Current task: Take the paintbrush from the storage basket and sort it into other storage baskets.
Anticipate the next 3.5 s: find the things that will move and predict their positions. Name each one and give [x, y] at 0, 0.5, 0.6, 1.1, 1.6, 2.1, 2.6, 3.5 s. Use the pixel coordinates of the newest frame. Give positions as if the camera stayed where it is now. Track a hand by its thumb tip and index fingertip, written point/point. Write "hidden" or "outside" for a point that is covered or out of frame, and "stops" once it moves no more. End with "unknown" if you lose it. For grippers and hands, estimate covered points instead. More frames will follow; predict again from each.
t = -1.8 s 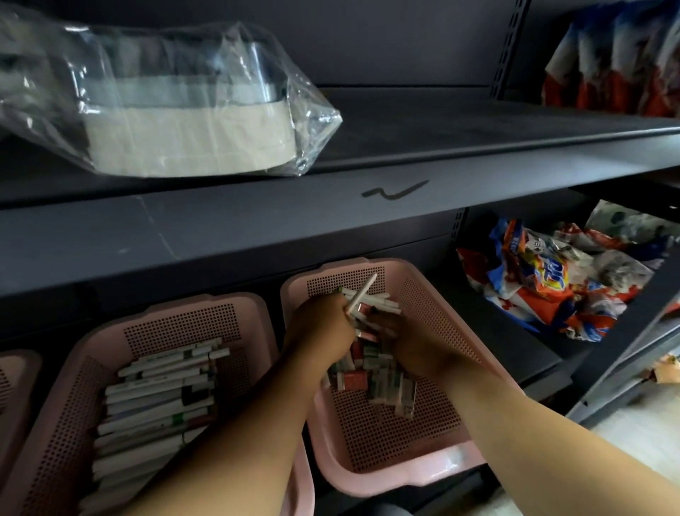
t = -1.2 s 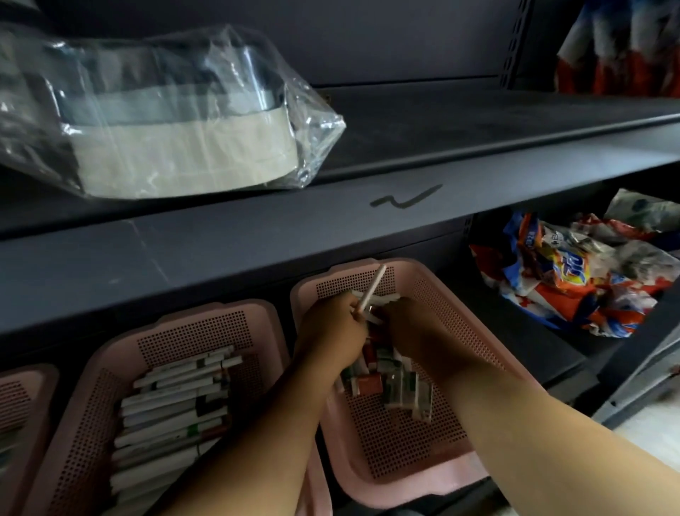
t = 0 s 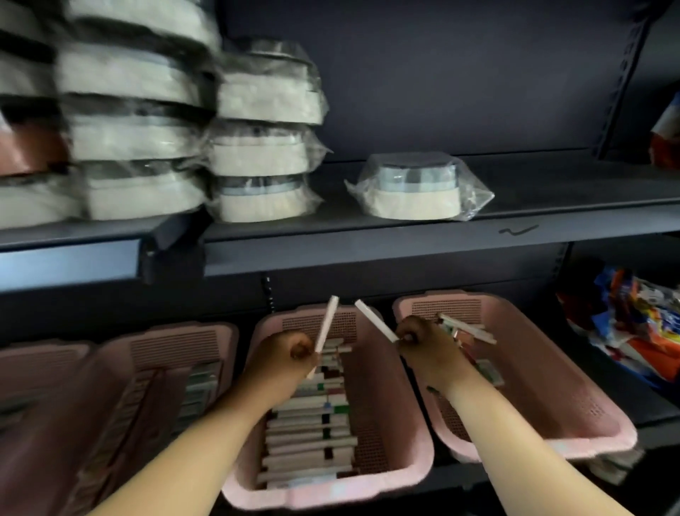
white marker with peach band: [326, 326] [303, 375] [306, 376] hidden hidden hidden hidden hidden
white marker with orange tip: [378, 322] [356, 343] [355, 344] [347, 354] [322, 368] [319, 365] [317, 439] hidden
white marker with green ends: hidden hidden hidden hidden [358, 360] [382, 381] [380, 390] [338, 373]
left hand: [317, 356]/[313, 362] [290, 368]/[303, 368] [292, 369]/[309, 368] [298, 377]/[310, 373] [305, 371]/[309, 363] [296, 373]/[298, 369] [314, 411]/[317, 406] [339, 380]/[333, 381]
right hand: [400, 346]/[396, 347] [379, 363]/[375, 363] [380, 364]/[374, 364] [369, 366]/[365, 368] [343, 364]/[336, 363] [364, 352]/[353, 352] [367, 361]/[354, 363] [358, 361]/[338, 354]

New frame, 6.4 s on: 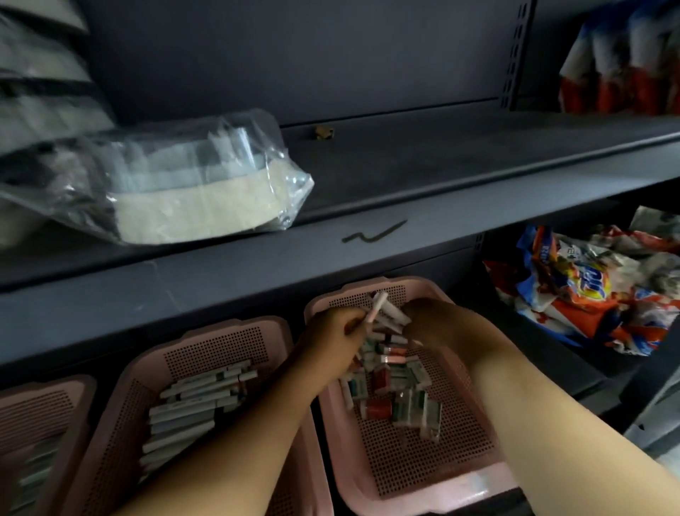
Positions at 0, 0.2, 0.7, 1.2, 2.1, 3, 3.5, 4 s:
white marker with pale pink band: [375, 310] [361, 312] [216, 441] hidden hidden hidden hidden hidden
white marker with red-pink end: hidden hidden [251, 399] [188, 459] hidden hidden hidden hidden
white marker with lime tip: [388, 310] [378, 299] [265, 373] [209, 433] [175, 427] [142, 466] hidden hidden
white marker with purple tip: [396, 312] [387, 302] [281, 372] [225, 430] [198, 442] [198, 451] [186, 484] hidden
left hand: [373, 321]/[380, 327] [354, 324]/[362, 321] [207, 452]/[214, 443] [182, 474]/[191, 460] [161, 458]/[171, 436] [161, 467]/[171, 428] [151, 485]/[163, 468] [218, 446]/[219, 424]
right hand: [399, 326]/[397, 327] [379, 330]/[385, 330] [274, 410]/[273, 410] [214, 479]/[210, 478] [172, 470]/[183, 476] [199, 461]/[203, 472] [226, 433]/[209, 437] [325, 375]/[308, 385]

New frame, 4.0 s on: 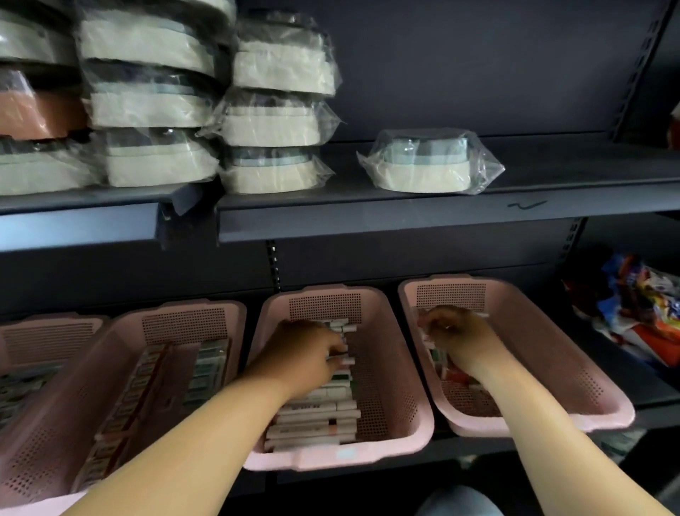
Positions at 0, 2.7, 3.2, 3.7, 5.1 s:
white marker with orange band: hidden hidden hidden [465, 305] [332, 326]
white marker with lavender band: hidden hidden hidden [468, 302] [341, 323]
white marker with dark purple band: hidden hidden hidden [471, 299] [347, 317]
left hand: [348, 356]/[345, 345] [434, 359]/[429, 342] unknown

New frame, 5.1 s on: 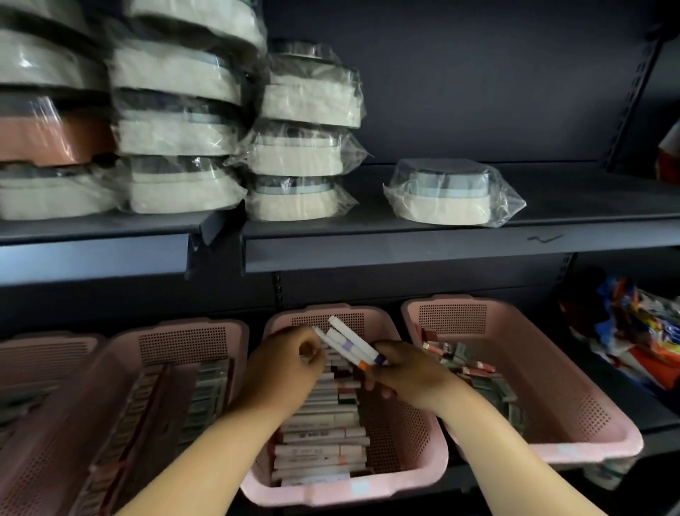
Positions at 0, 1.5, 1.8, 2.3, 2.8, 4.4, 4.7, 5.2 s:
white marker with lavender band: [351, 347] [306, 329] [326, 346] hidden hidden hidden hidden hidden
white marker with dark purple band: [357, 340] [356, 326] [358, 328] [342, 330] [331, 334] hidden hidden hidden
left hand: [325, 353]/[324, 352] [311, 324]/[316, 323] [323, 346]/[328, 342] [335, 331]/[342, 325] [313, 332]/[319, 329] [481, 374]/[467, 374] stops
right hand: [367, 366]/[357, 363] [356, 352]/[358, 361] [359, 351]/[363, 361] [351, 349]/[346, 351] [363, 335]/[361, 335] [509, 389]/[504, 379] [495, 395]/[485, 385] [503, 428]/[477, 385]

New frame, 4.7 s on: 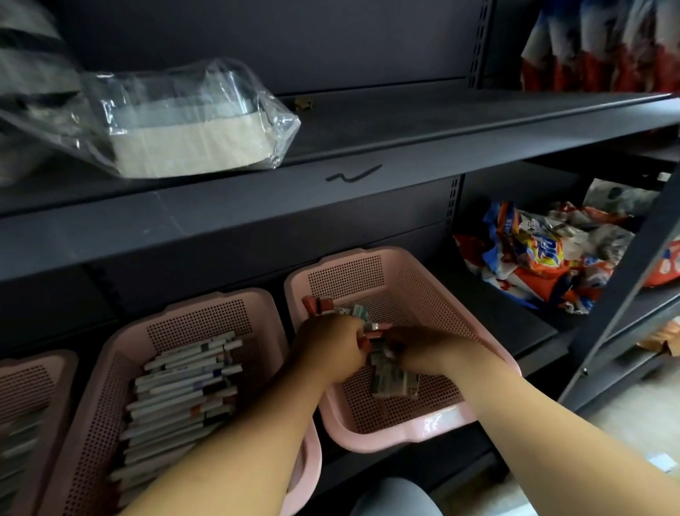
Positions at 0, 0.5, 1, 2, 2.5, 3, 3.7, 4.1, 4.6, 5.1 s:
small eraser in red sleeve: [371, 335] [366, 341] [363, 341] [98, 357] outside outside outside outside outside hidden
small eraser in green sleeve: hidden hidden hidden [132, 348] outside outside outside outside outside outside
left hand: [367, 338]/[360, 342] [367, 339]/[359, 340] [367, 340]/[356, 343] [119, 367]/[90, 357] outside outside outside outside outside outside
right hand: [389, 357]/[379, 348] [397, 392]/[372, 349] [391, 363]/[385, 356] [77, 379]/[120, 365] outside outside outside outside outside outside

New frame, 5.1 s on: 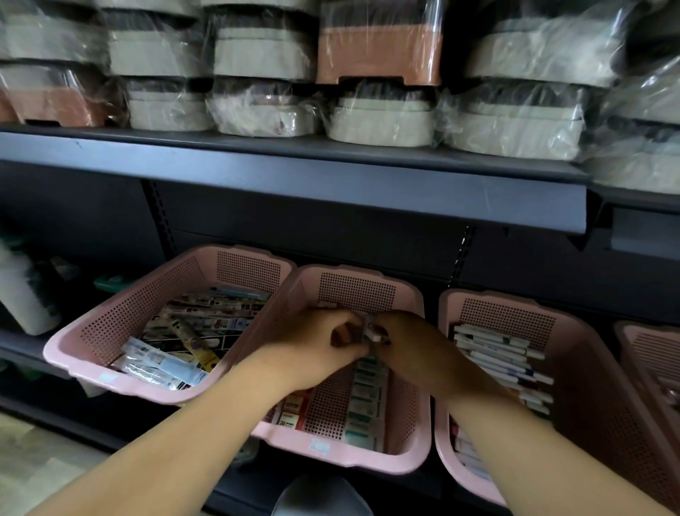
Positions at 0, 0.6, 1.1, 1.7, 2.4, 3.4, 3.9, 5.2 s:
small eraser in green sleeve: [371, 330] [380, 316] [385, 327] [387, 328] [388, 332] hidden hidden hidden
small eraser in green sleeve: hidden hidden hidden hidden hidden [400, 311] [387, 335] [373, 340]
left hand: [368, 347]/[367, 333] [386, 328]/[377, 316] [377, 325]/[382, 325] [381, 329]/[382, 337] [383, 330]/[384, 338] [417, 324]/[415, 295] [393, 339]/[387, 331] [377, 347]/[379, 336]
right hand: [366, 340]/[364, 340] [380, 315]/[382, 326] [394, 320]/[391, 317] [412, 326]/[412, 335] [410, 323]/[418, 336] [406, 311]/[409, 302] [397, 327]/[398, 309] [394, 322]/[400, 324]

